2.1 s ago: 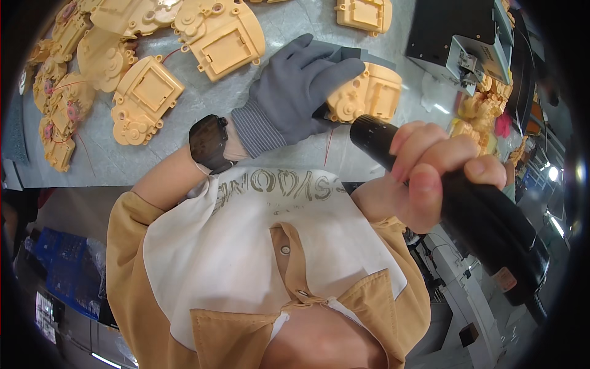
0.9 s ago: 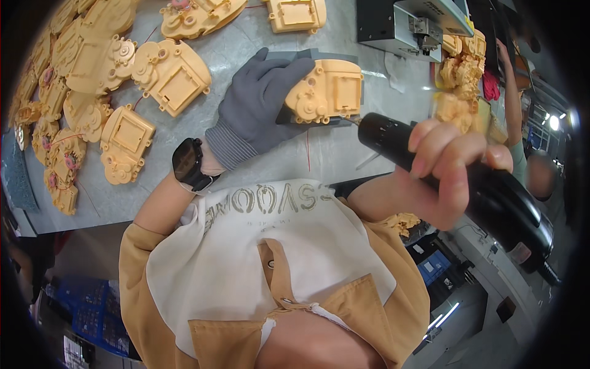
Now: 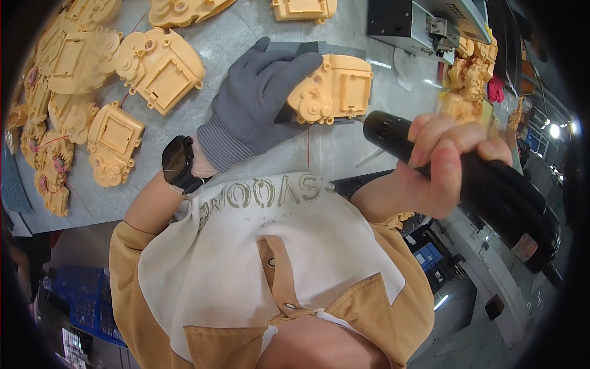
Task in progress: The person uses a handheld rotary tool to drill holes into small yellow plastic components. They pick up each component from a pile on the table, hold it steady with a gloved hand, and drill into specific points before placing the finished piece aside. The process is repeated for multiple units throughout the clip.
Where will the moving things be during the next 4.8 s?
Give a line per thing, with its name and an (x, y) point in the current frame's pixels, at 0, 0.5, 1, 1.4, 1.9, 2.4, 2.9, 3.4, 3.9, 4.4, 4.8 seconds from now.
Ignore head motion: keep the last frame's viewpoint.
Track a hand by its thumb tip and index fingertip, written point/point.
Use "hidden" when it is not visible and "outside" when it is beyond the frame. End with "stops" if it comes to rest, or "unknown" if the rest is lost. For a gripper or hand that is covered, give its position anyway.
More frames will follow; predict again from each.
black electric screwdriver: (470, 178) (528, 118) (514, 155) (526, 89) (493, 161) (487, 108) (476, 85) (474, 111) (463, 180) (446, 145) (452, 155)
yellow plastic gearbox housing: (332, 89) (332, 87) (330, 87) (332, 87) (332, 90) (330, 93) (329, 93) (333, 94) (367, 87) (134, 230) (104, 261)
left hand: (301, 114)/(319, 58) (301, 115)/(319, 56) (301, 119)/(319, 54) (305, 119)/(318, 49) (308, 123)/(322, 53) (307, 124)/(319, 55) (305, 122)/(317, 55) (314, 122)/(321, 53) (325, 140)/(321, 47) (142, 243)/(106, 243) (110, 265)/(104, 250)
right hand: (447, 157)/(497, 138) (523, 91)/(537, 97) (527, 143)/(546, 134) (517, 58)/(533, 66) (490, 150)/(538, 115) (459, 72)/(496, 41) (442, 54)/(487, 22) (416, 47)/(472, 41) (486, 193)/(496, 156) (473, 131)/(468, 116) (463, 155)/(455, 132)

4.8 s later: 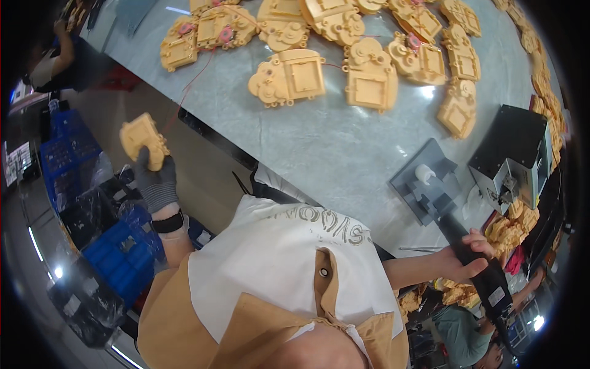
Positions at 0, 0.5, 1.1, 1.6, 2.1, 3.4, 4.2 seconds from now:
black electric screwdriver: (476, 263) (475, 264) (454, 304) (459, 297) (535, 256) (529, 262) (481, 284)
yellow plastic gearbox housing: (288, 77) (288, 77) (443, 205) (443, 197) (441, 197) (444, 181) (446, 182)
left hand: (147, 150)/(153, 135) (257, 109)/(249, 57) (419, 211)/(464, 206) (420, 191)/(465, 196) (403, 216)/(452, 181) (408, 187)/(445, 160) (410, 193)/(448, 162)
right hand: (484, 263)/(484, 249) (479, 257)/(497, 248) (464, 317)/(476, 312) (468, 304)/(480, 299) (546, 249)/(554, 250) (540, 249)/(544, 253) (491, 295)/(520, 288)

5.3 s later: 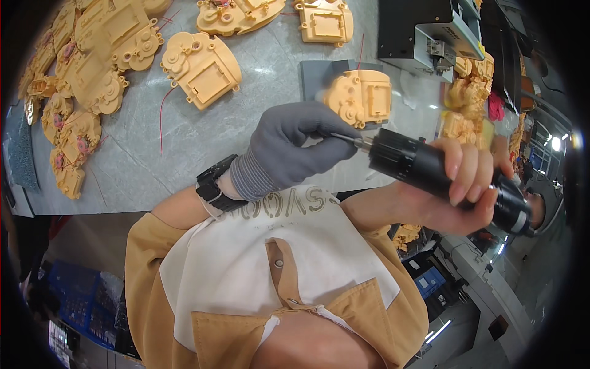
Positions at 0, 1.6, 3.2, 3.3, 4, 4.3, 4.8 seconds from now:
black electric screwdriver: (452, 178) (461, 185) (515, 98) (511, 109) (476, 110) (470, 88) (465, 68)
left hand: (335, 148)/(348, 133) (329, 146)/(352, 97) (331, 129)/(349, 87) (331, 128)/(349, 84) (329, 130)/(343, 72) (324, 127)/(340, 73) (325, 130)/(338, 74)
right hand: (496, 204)/(517, 170) (470, 206)/(513, 171) (507, 74)/(526, 80) (506, 89)/(522, 86) (462, 92)/(495, 49) (451, 70)/(480, 32) (463, 53)/(477, 14)

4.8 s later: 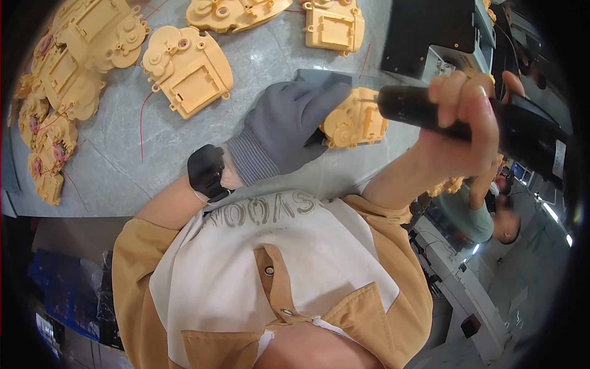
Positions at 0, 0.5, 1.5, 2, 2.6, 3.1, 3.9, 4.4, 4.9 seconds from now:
black electric screwdriver: (479, 120) (460, 132) (512, 164) (509, 174) (504, 199) (467, 211) (449, 260) (456, 258) (457, 241)
yellow plastic gearbox housing: (355, 118) (348, 119) (353, 120) (353, 119) (353, 119) (378, 129) stops
left hand: (315, 141)/(338, 87) (315, 141)/(336, 89) (320, 146)/(338, 83) (317, 147)/(336, 83) (318, 146)/(336, 82) (344, 168)/(365, 159) (347, 128)/(360, 115) (348, 132)/(364, 115) (355, 149)/(373, 138)
right hand: (484, 108)/(508, 66) (450, 130)/(484, 95) (514, 134)/(528, 141) (508, 143)/(525, 149) (512, 188)/(530, 177) (487, 226)/(518, 205) (453, 291)/(488, 280) (459, 289)/(490, 278) (472, 272)/(496, 256)

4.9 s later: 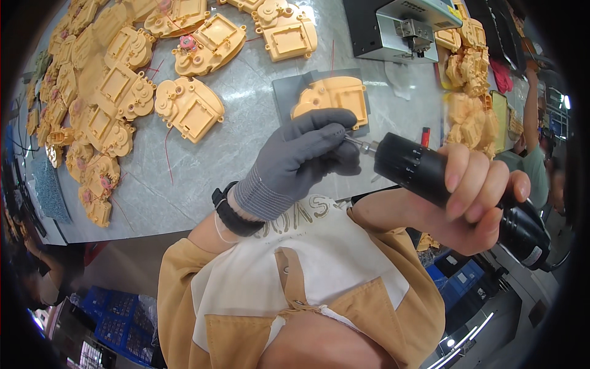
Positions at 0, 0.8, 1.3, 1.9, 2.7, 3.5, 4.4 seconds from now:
black electric screwdriver: (463, 189) (467, 184) (474, 181) (465, 164) (485, 135) (492, 114) (445, 142)
left hand: (325, 127)/(347, 115) (328, 123)/(342, 110) (329, 131)/(332, 105) (268, 96)/(273, 71) (321, 139)/(314, 87) stops
right hand: (497, 227)/(522, 194) (497, 217)/(527, 180) (497, 204)/(527, 169) (458, 154)/(496, 118) (484, 111)/(509, 92) (472, 84)/(494, 65) (413, 120)/(457, 98)

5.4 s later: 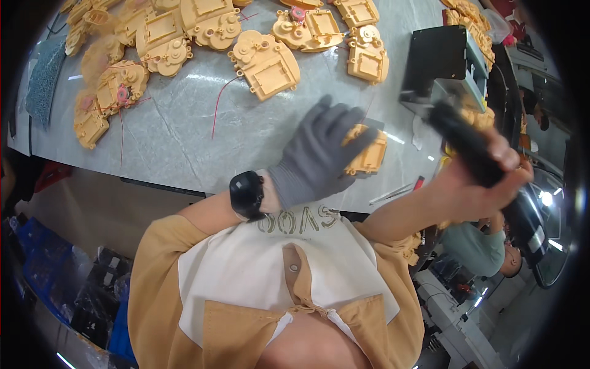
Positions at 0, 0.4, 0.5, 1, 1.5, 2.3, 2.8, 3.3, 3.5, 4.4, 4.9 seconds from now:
black electric screwdriver: (490, 171) (530, 139) (531, 173) (530, 156) (520, 179) (463, 225) (503, 180) (487, 180) (469, 200) (443, 180) (445, 180)
yellow plastic gearbox housing: (362, 149) (388, 144) (344, 115) (117, 226) hidden hidden hidden hidden hidden hidden hidden
yellow plastic gearbox housing: (265, 64) (265, 64) (265, 64) (265, 64) (265, 67) (365, 140) (358, 138) (358, 133) (359, 132) (365, 132) (364, 131)
left hand: (352, 167)/(372, 129) (375, 163)/(410, 104) (332, 166)/(321, 77) (93, 229)/(98, 191) (274, 97)/(282, 41) (349, 172)/(365, 116) (357, 162)/(384, 125) (345, 157)/(361, 106) (347, 157)/(363, 106) (349, 162)/(366, 111) (350, 160)/(364, 112)
right hand: (523, 166)/(518, 157) (541, 126)/(543, 139) (542, 150)/(543, 160) (539, 135)/(543, 149) (540, 201)/(540, 192) (472, 227)/(488, 211) (512, 169)/(519, 170) (484, 159)/(501, 152) (463, 201)/(494, 183) (445, 193)/(472, 169) (444, 191)/(471, 170)

